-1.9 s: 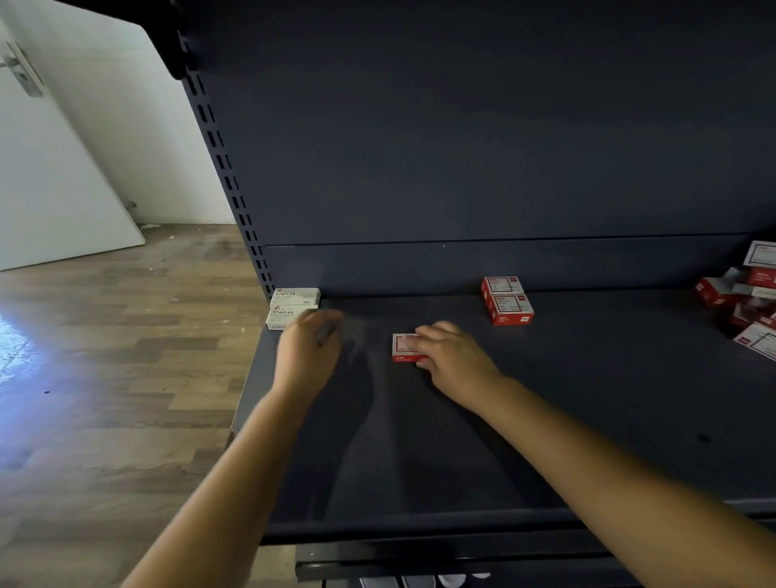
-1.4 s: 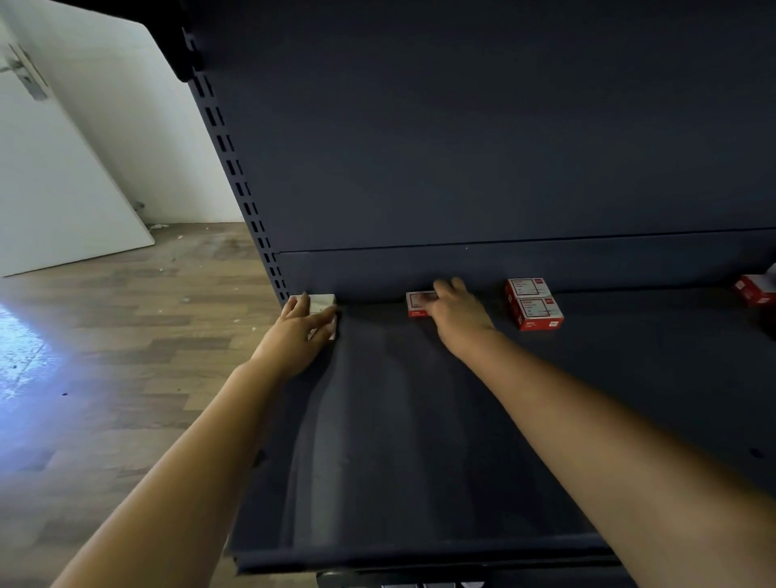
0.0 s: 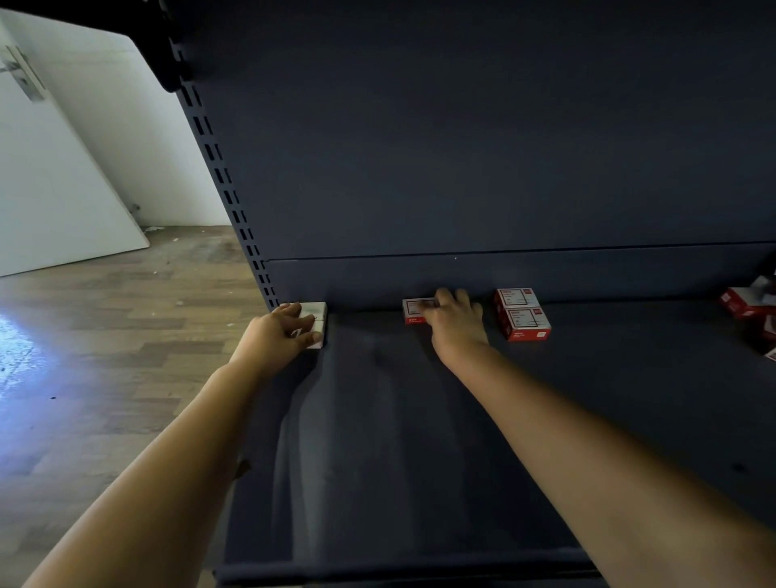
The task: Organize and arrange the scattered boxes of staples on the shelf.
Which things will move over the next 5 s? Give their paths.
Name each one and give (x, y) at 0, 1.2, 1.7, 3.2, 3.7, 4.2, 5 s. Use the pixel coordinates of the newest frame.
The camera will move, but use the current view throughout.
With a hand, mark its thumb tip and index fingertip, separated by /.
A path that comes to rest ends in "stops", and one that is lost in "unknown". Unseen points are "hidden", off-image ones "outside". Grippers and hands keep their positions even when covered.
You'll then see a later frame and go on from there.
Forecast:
small red and white staple box: (517, 299) (521, 299) (566, 297) (557, 297) stops
small red and white staple box: (526, 323) (530, 321) (577, 319) stops
small red and white staple box: outside outside outside outside outside outside (678, 331)
left hand: (316, 332)/(313, 319) (439, 333)/(427, 300) (435, 328)/(423, 301) (601, 337)/(586, 302) outside outside (676, 314)/(660, 299)
right hand: (442, 324)/(420, 299) (483, 330)/(493, 297) (535, 325)/(542, 303) (627, 339)/(612, 308) outside outside (710, 363)/(726, 288)

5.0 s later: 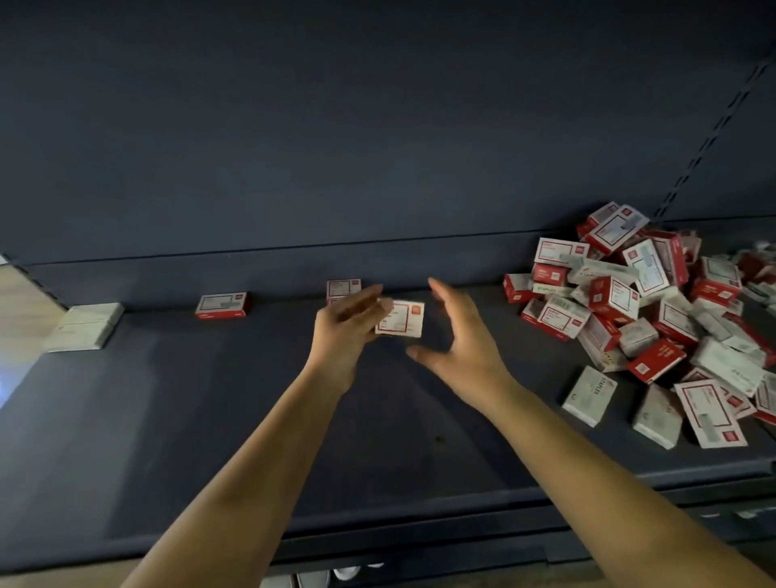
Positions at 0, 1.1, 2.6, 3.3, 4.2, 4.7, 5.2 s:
small red and white staple box: (399, 318) (347, 339) (347, 331) stops
white staple box: (589, 395) (589, 395) (589, 395) (588, 396) (613, 376) (551, 366) (409, 385)
left hand: (387, 302)/(385, 288) (332, 353)/(320, 331) (345, 340)/(345, 304) (529, 398)/(529, 354) (590, 396)/(593, 382) (517, 354)/(509, 328) (415, 349)/(400, 325)
right hand: (405, 346)/(427, 277) (355, 345)/(349, 323) (353, 342)/(349, 304) (591, 390)/(585, 355) (597, 390)/(635, 332) (574, 385)/(585, 331) (421, 390)/(408, 381)

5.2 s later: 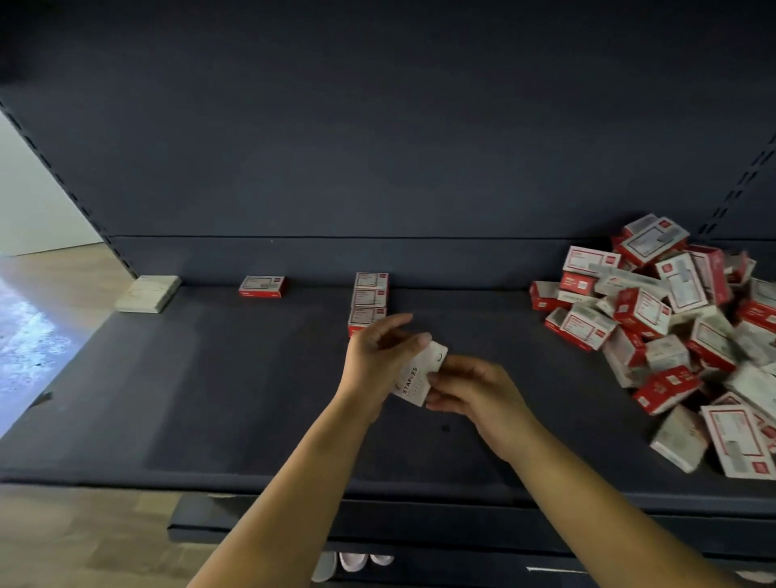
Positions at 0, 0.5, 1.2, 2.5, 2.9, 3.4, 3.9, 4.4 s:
white staple box: (418, 371) (349, 331) (238, 342) (128, 316) stops
left hand: (427, 337)/(416, 315) (323, 342)/(336, 324) (237, 358)/(251, 311) (117, 325)/(144, 322) (225, 351)/(232, 333) (391, 360)/(401, 333) (558, 394)/(554, 373) (622, 409)/(619, 383)
right hand: (428, 376)/(418, 367) (353, 346)/(349, 328) (240, 355)/(245, 354) (217, 374)/(228, 349) (262, 370)/(272, 339) (413, 370)/(423, 339) (611, 383)/(600, 371) (651, 395)/(686, 345)

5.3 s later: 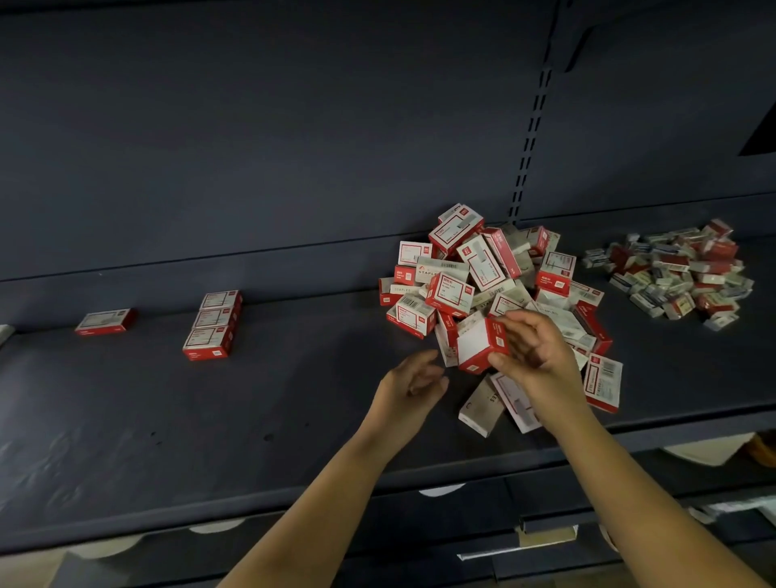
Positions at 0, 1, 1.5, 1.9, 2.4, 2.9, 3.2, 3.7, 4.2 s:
small red and white staple box: (481, 343) (424, 332) (436, 338) (432, 335) (363, 377) (251, 368) (199, 376) (216, 380) (209, 363)
left hand: (446, 380)/(447, 352) (417, 353)/(406, 326) (404, 347)/(404, 312) (417, 347)/(415, 323) (369, 352)/(365, 326) (235, 368)/(243, 350) (165, 369)/(181, 355) (142, 394)/(155, 376) (146, 398)/(159, 383)
right hand: (484, 362)/(499, 316) (458, 341)/(453, 333) (445, 334)/(434, 322) (442, 343)/(435, 306) (372, 356)/(365, 338) (244, 382)/(258, 330) (206, 406)/(186, 349) (215, 411)/(205, 378) (203, 377)/(203, 346)

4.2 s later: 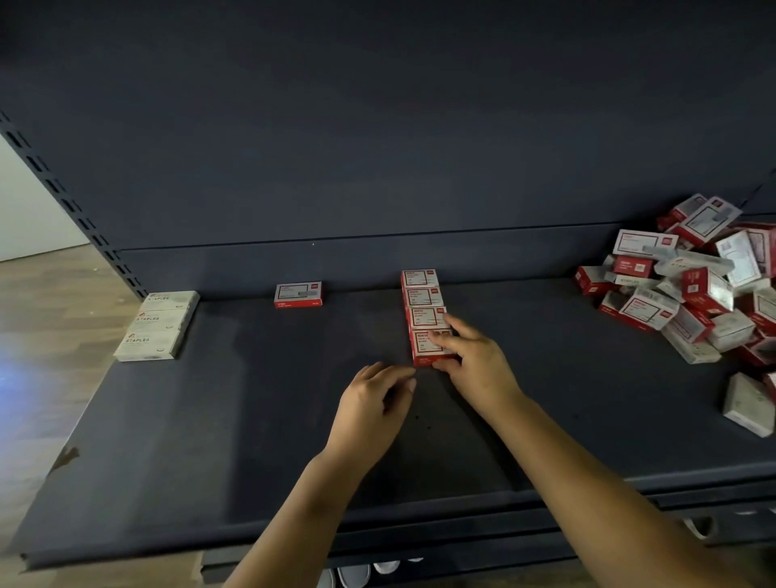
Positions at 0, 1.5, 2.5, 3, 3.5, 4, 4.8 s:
flat red and white staple box: hidden outside outside (742, 368) (565, 383) (358, 396) (304, 312)
left hand: (409, 381)/(415, 366) (757, 405)/(752, 392) outside (731, 370)/(706, 354) (572, 403)/(558, 367) (370, 414)/(367, 392) (304, 320)/(322, 293)
right hand: (435, 361)/(428, 327) outside outside outside/(770, 354) (593, 377)/(583, 363) (394, 366)/(387, 353) (386, 354)/(380, 350)

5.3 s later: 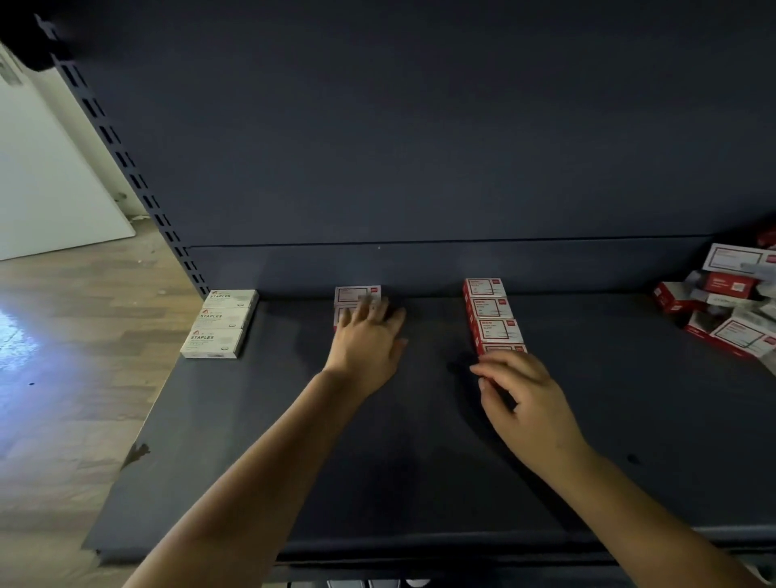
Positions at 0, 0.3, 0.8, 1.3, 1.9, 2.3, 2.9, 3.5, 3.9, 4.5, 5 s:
white staple box: outside outside outside outside outside outside outside outside (646, 427) (259, 418) (209, 374)
left hand: (403, 331)/(401, 300) (524, 396)/(509, 368) (740, 438)/(708, 404) outside outside outside outside outside (626, 446)/(609, 393) (249, 445)/(261, 409) (198, 389)/(219, 359)
right hand: (481, 378)/(471, 366) (556, 407)/(548, 376) outside/(750, 401) outside outside outside outside outside (643, 452)/(605, 415) (341, 448)/(343, 396) (310, 434)/(314, 399)

